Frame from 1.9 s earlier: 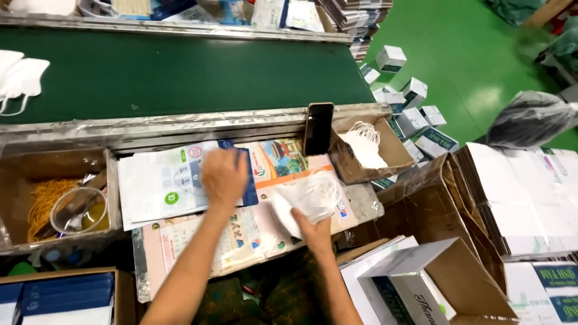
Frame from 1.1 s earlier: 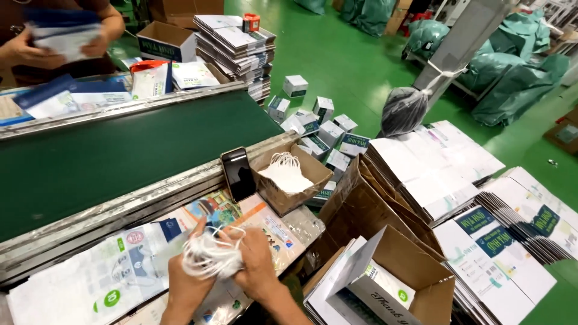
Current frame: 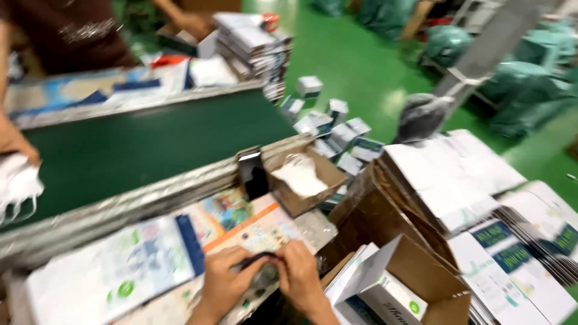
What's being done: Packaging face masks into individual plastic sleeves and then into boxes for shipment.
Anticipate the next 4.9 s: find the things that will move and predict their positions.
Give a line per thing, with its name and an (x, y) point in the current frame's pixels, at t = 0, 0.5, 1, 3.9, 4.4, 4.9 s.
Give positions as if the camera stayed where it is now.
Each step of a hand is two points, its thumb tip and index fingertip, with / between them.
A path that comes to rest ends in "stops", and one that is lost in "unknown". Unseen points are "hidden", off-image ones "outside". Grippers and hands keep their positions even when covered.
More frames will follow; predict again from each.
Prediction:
stack of white face masks: hidden hidden hidden outside outside (154, 185)
white and blue mask pouch: (255, 275) (247, 230) (253, 217) stops
left hand: (261, 257)/(254, 256) (212, 218)/(193, 193) (220, 226)/(215, 214) (36, 192)/(7, 165) (55, 169)/outside (147, 198)/(141, 188)
right hand: (272, 258)/(276, 252) (260, 238)/(276, 206) (219, 298)/(225, 294) (229, 308)/(237, 308) unknown

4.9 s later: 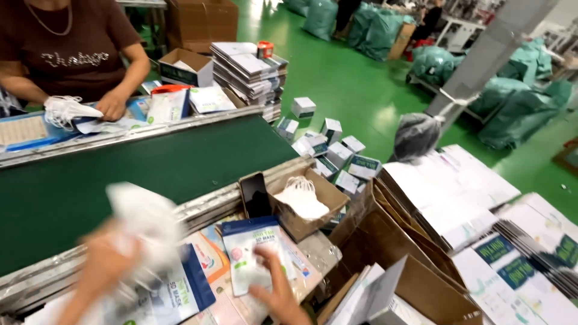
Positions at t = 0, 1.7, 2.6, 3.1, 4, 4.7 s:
stack of white face masks: (146, 226) outside (268, 289) (257, 296) hidden hidden
white and blue mask pouch: (172, 291) (172, 291) (172, 297) (169, 295) (240, 303) outside
left hand: (139, 240)/(133, 229) outside (218, 289)/(213, 275) (214, 284)/(210, 278) (249, 310)/(242, 281) outside/(245, 314)
right hand: (249, 290)/(257, 255) outside/(217, 304) (257, 308)/(267, 288) (250, 315)/(258, 292) (251, 313)/(252, 306) outside/(260, 303)

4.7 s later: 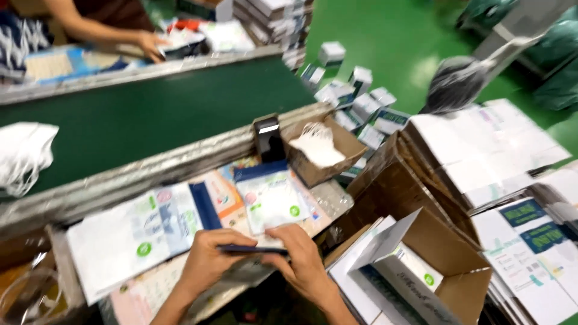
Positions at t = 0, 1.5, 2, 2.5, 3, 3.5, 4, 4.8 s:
stack of white face masks: (23, 153) (213, 211) (261, 228) (227, 261) (242, 262) (262, 222) (247, 222) hidden
white and blue mask pouch: (247, 260) (258, 186) stops
white and blue mask pouch: (172, 223) (172, 223) (172, 223) (172, 223) (172, 223) (163, 221) (188, 237) (246, 251)
left hand: (253, 254)/(253, 244) (205, 216)/(201, 190) (244, 268)/(236, 226) (242, 280)/(226, 250) (240, 255)/(244, 243) (194, 205)/(185, 205) (217, 225)/(217, 217) (254, 259)/(252, 225)
right hand: (266, 256)/(266, 234) (239, 219)/(248, 175) (287, 214)/(291, 203) (241, 278)/(241, 246) (244, 261)/(245, 232) (254, 240)/(259, 226) (239, 231)/(245, 216) (264, 255)/(256, 243)

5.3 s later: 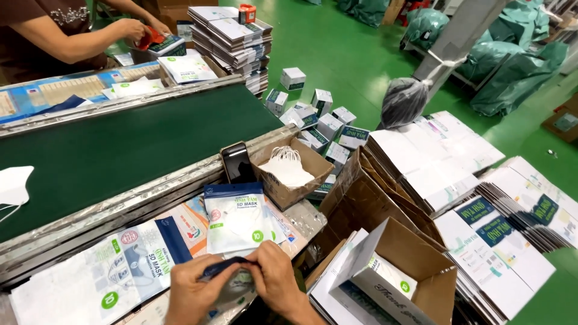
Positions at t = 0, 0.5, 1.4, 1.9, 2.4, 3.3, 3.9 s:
stack of white face masks: (13, 187) (13, 187) (156, 234) (245, 245) (189, 313) (213, 287) (249, 267)
white and blue mask pouch: (230, 283) (210, 242) (223, 221) stops
left hand: (236, 270)/(235, 264) (186, 221)/(169, 204) (139, 242)/(136, 224) (161, 283)/(167, 265) (198, 311)/(177, 280) (217, 279)/(218, 252) (181, 248)/(170, 248)
right hand: (246, 266)/(248, 262) (235, 245)/(252, 210) (222, 242)/(238, 198) (263, 236)/(262, 221) (224, 301)/(247, 244) (216, 305)/(211, 285) (239, 279)/(248, 261)

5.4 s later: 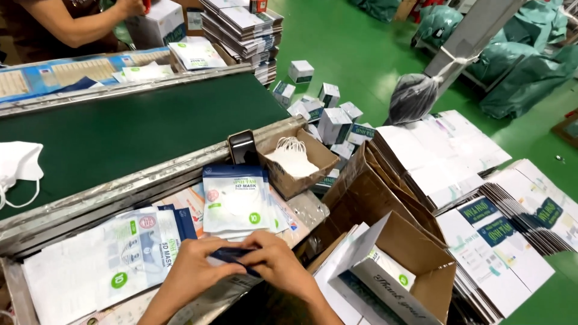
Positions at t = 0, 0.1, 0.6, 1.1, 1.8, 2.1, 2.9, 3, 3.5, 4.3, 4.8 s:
stack of white face masks: (18, 167) (18, 167) (18, 167) (18, 167) (48, 148) (197, 280) (211, 263) (214, 281) (220, 295) (254, 248) (222, 245)
white and blue mask pouch: (228, 266) (235, 270) (232, 268) (242, 196) stops
white and blue mask pouch: (140, 250) (140, 250) (140, 250) (140, 250) (140, 250) (140, 250) (140, 250) (140, 250) (140, 250) (148, 262) (147, 262)
left hand: (239, 271)/(238, 252) (237, 267)/(237, 253) (227, 232)/(230, 238) (215, 182)/(184, 168) (48, 169)/(42, 158) (186, 287)/(185, 263) (195, 292)/(190, 276) (204, 300)/(196, 278) (221, 305)/(221, 279) (198, 252)/(190, 243) (183, 253)/(181, 238)
right hand: (246, 276)/(239, 264) (248, 267)/(247, 246) (258, 254)/(271, 226) (257, 202)/(279, 195) (241, 227)/(239, 211) (206, 261)/(208, 223) (231, 267)/(262, 224) (232, 283)/(252, 235) (217, 291)/(213, 254) (244, 264)/(249, 249) (211, 258)/(217, 245)

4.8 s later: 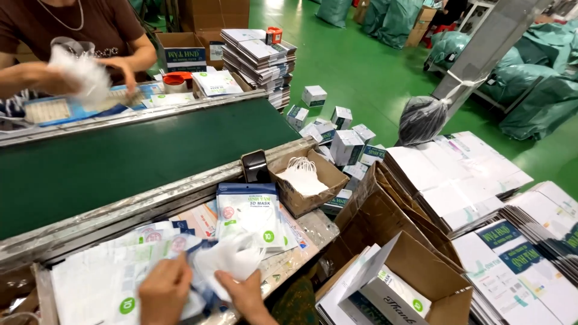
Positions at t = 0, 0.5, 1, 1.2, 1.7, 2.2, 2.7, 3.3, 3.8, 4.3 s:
white and blue mask pouch: (158, 278) (232, 283) (234, 287) (231, 300) (239, 233) (262, 229) (263, 237) (406, 280) (427, 287) (418, 288)
open white thank-you box: (409, 287) (409, 287) (409, 287) (409, 287) (409, 287) (409, 287) (409, 287) (416, 291) (420, 293) (422, 282)
left hand: (192, 271)/(190, 256) (231, 282)/(224, 258) (238, 293)/(238, 274) (240, 292)/(241, 282) (213, 198)/(209, 203) (254, 251)/(204, 204) (264, 263)/(214, 212) (347, 254)/(344, 219) (381, 316)/(372, 268) (394, 261)/(393, 255)
right hand: (219, 276)/(226, 263) (243, 295)/(246, 291) (260, 298)/(248, 290) (253, 290)/(257, 276) (252, 237)/(275, 204) (270, 248)/(276, 225) (269, 262)/(278, 220) (428, 281)/(444, 266) (425, 296)/(414, 284) (485, 304)/(480, 316)

